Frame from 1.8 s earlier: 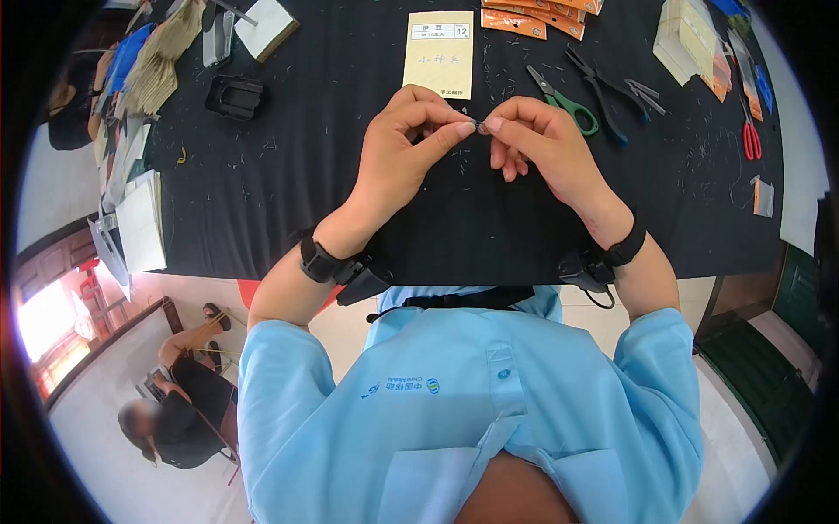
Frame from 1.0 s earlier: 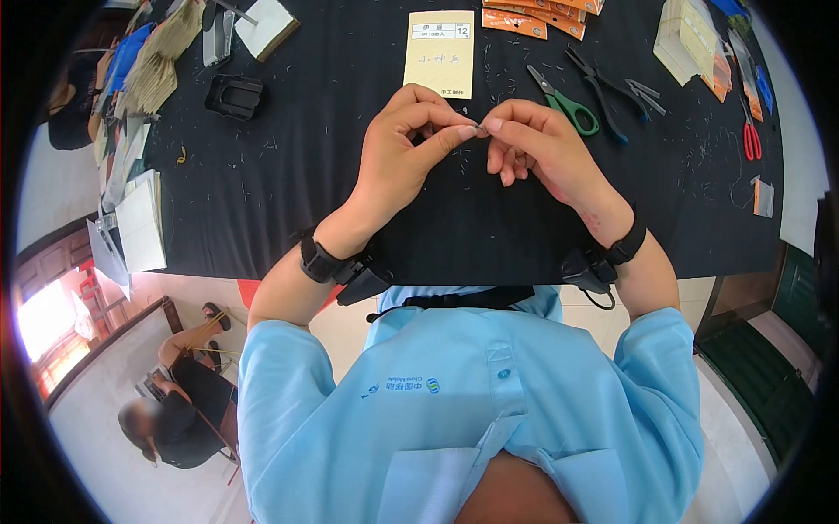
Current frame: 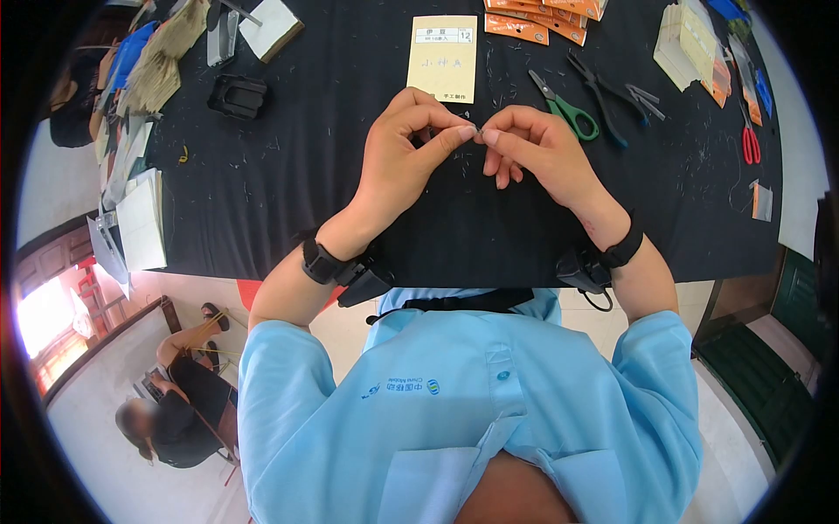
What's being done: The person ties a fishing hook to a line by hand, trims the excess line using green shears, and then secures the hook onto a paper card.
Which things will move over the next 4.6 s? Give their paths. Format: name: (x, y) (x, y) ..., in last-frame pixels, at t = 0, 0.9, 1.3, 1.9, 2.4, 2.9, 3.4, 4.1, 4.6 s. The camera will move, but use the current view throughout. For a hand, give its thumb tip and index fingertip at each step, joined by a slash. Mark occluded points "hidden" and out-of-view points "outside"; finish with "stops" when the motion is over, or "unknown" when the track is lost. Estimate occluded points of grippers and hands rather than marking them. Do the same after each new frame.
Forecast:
fishing hook with thin line: (478, 135) (494, 121) (502, 113) (495, 114) (491, 118) (494, 117) (497, 124) (480, 114) (493, 130)
left hand: (462, 134)/(462, 130) (427, 92)/(424, 83) (457, 108)/(464, 93) (483, 113)/(487, 112) (477, 111)/(483, 107) (483, 112)/(487, 101) (484, 124)/(494, 117) (469, 109)/(481, 114) (493, 133)/(500, 137)
right hand: (490, 134)/(482, 141) (504, 121)/(494, 130) (518, 112)/(501, 121) (508, 119)/(494, 129) (503, 123)/(498, 134) (507, 120)/(497, 128) (508, 121)/(514, 137) (505, 120)/(501, 111) (506, 129)/(501, 118)

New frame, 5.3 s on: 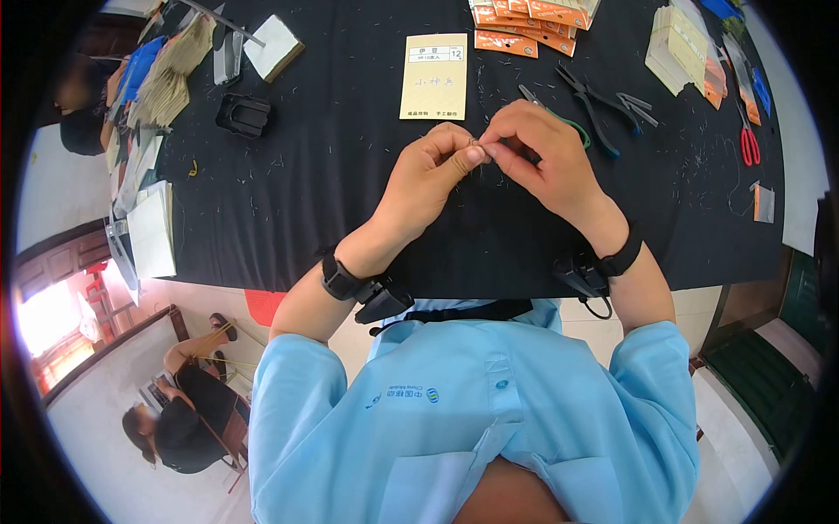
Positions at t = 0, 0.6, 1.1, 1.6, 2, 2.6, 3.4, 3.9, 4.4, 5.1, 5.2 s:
fishing hook with thin line: (481, 148) (496, 158) (496, 154) (491, 152) stops
left hand: (480, 150)/(482, 159) (489, 164)/(489, 166) (492, 163)/(492, 157) (485, 159)/(486, 161) (481, 156)/(480, 160) stops
right hand: (493, 149)/(494, 139) (495, 147)/(492, 151) (496, 139)/(494, 145) (496, 134)/(494, 146) (497, 131)/(496, 145) (501, 128)/(485, 135) (495, 140)/(486, 140) (497, 140)/(488, 135) (497, 146)/(487, 143) (491, 141)/(489, 140) (492, 140)/(488, 142)

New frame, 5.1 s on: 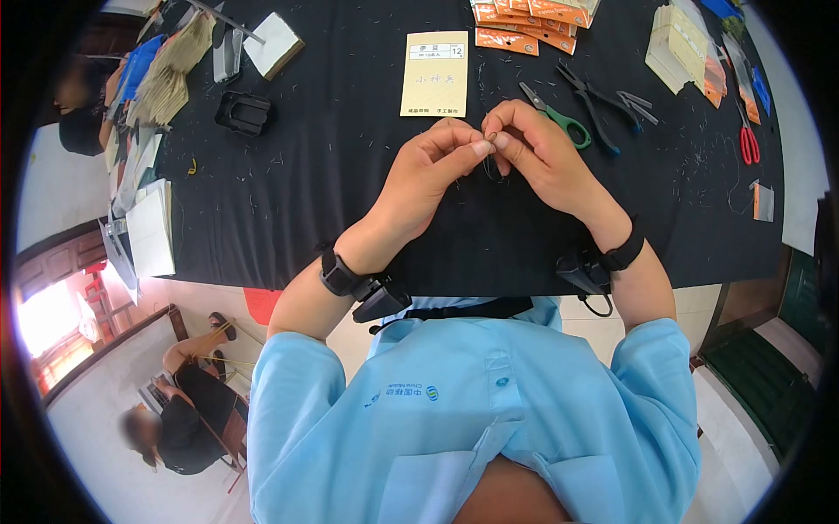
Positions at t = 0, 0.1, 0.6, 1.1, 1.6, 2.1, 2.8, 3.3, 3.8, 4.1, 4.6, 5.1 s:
fishing hook with thin line: (492, 145) (492, 145) (488, 144) (479, 136) (467, 125) (462, 122) (476, 131) (475, 138) stops
green-handled shears: (553, 115) (553, 115) (553, 115) (548, 123) (546, 118) (544, 119) (540, 150) (527, 155) stops
left hand: (478, 147)/(483, 149) (480, 149)/(483, 149) (477, 147)/(481, 146) (468, 140)/(473, 142) (458, 132)/(462, 134) (454, 127)/(461, 128) (468, 138)/(472, 142) (465, 139)/(480, 148) (463, 137)/(482, 148) (463, 137)/(483, 148) (461, 138)/(480, 149) (460, 137)/(485, 144)
right hand: (493, 137)/(490, 137) (493, 137)/(489, 138) (517, 113)/(511, 109) (573, 145)/(585, 134) (553, 147)/(570, 131) (562, 139)/(565, 109) (537, 172)/(531, 126) (537, 185)/(521, 137) (540, 184)/(519, 137) (541, 184)/(518, 137) (538, 182)/(516, 139) (540, 176)/(518, 139)

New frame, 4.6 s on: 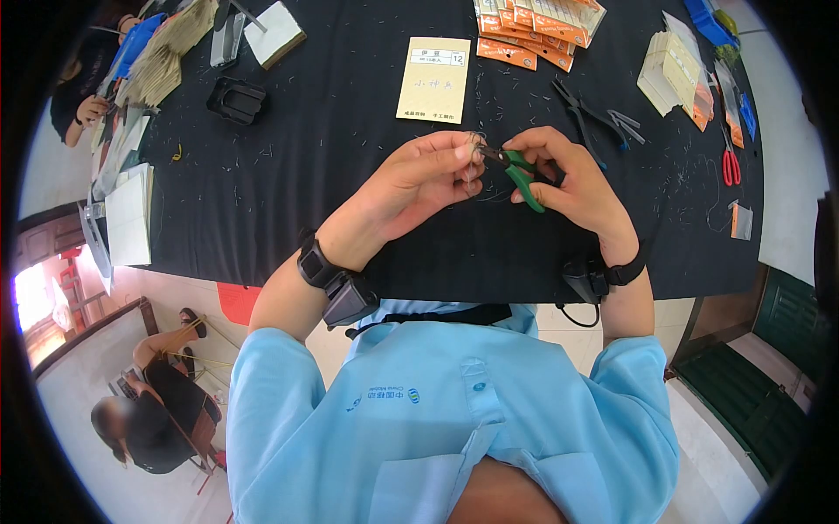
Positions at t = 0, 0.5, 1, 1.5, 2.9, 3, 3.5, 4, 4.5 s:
fishing hook with thin line: (477, 145) (474, 144) (471, 140) (473, 140) (483, 168) (484, 168) (480, 156) (484, 158) (486, 162)
green-handled shears: (513, 166) (515, 167) (522, 160) (522, 171) (518, 172) (523, 165) (530, 161) (525, 171) (524, 173)
left hand: (463, 142)/(479, 155) (462, 142)/(484, 151) (464, 140)/(471, 155) (464, 146)/(464, 145) (474, 175)/(467, 170) (476, 175)/(468, 170) (473, 165)/(468, 160) (475, 166)/(472, 162) (477, 172)/(475, 166)
right hand: (529, 191)/(512, 149) (531, 186)/(513, 149) (535, 179)/(524, 144) (525, 193)/(521, 152) (514, 186)/(507, 142) (513, 181)/(514, 134) (533, 184)/(522, 143) (540, 192)/(517, 156) (539, 195)/(516, 159)

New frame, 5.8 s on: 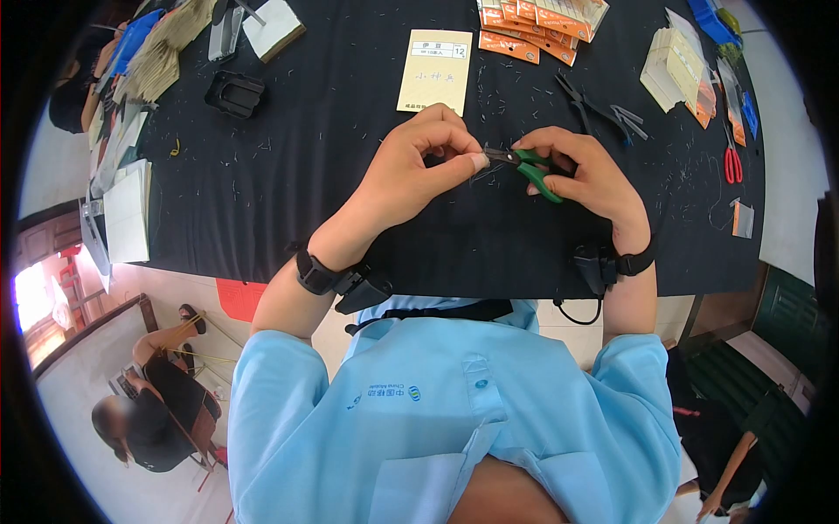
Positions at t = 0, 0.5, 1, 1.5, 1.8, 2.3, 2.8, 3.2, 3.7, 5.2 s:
fishing hook with thin line: (488, 157) (485, 157) (485, 155) (475, 133) (476, 128) (481, 138) (481, 136) (480, 134) (480, 134) (473, 133)
green-handled shears: (527, 166) (527, 166) (528, 165) (545, 126) (533, 126) stops
left hand: (476, 165)/(474, 162) (475, 164)/(472, 163) (476, 162)/(473, 161) (468, 138)/(469, 140) (462, 131)/(471, 131) (471, 144)/(479, 141) (471, 146)/(468, 141) (471, 141)/(470, 138) (471, 137)/(476, 138) (464, 136)/(470, 140)
right hand: (543, 183)/(521, 149) (544, 182)/(521, 151) (546, 178)/(523, 149) (557, 148)/(561, 125) (551, 150)/(553, 136) (494, 140)/(499, 135) (490, 126)/(504, 138) (491, 115)/(495, 128) (493, 128)/(489, 120) (486, 126)/(482, 118)

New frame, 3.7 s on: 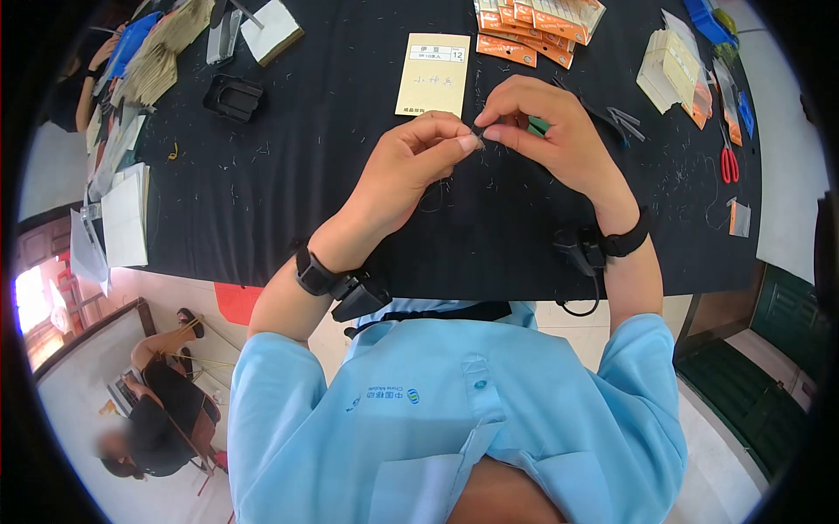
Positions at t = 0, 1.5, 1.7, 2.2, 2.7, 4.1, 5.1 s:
left hand: (469, 141)/(474, 142) (462, 140)/(468, 144) (468, 145)/(474, 148) (470, 143)/(475, 143) (464, 131)/(468, 138) (462, 134)/(472, 136) (449, 119)/(461, 128)

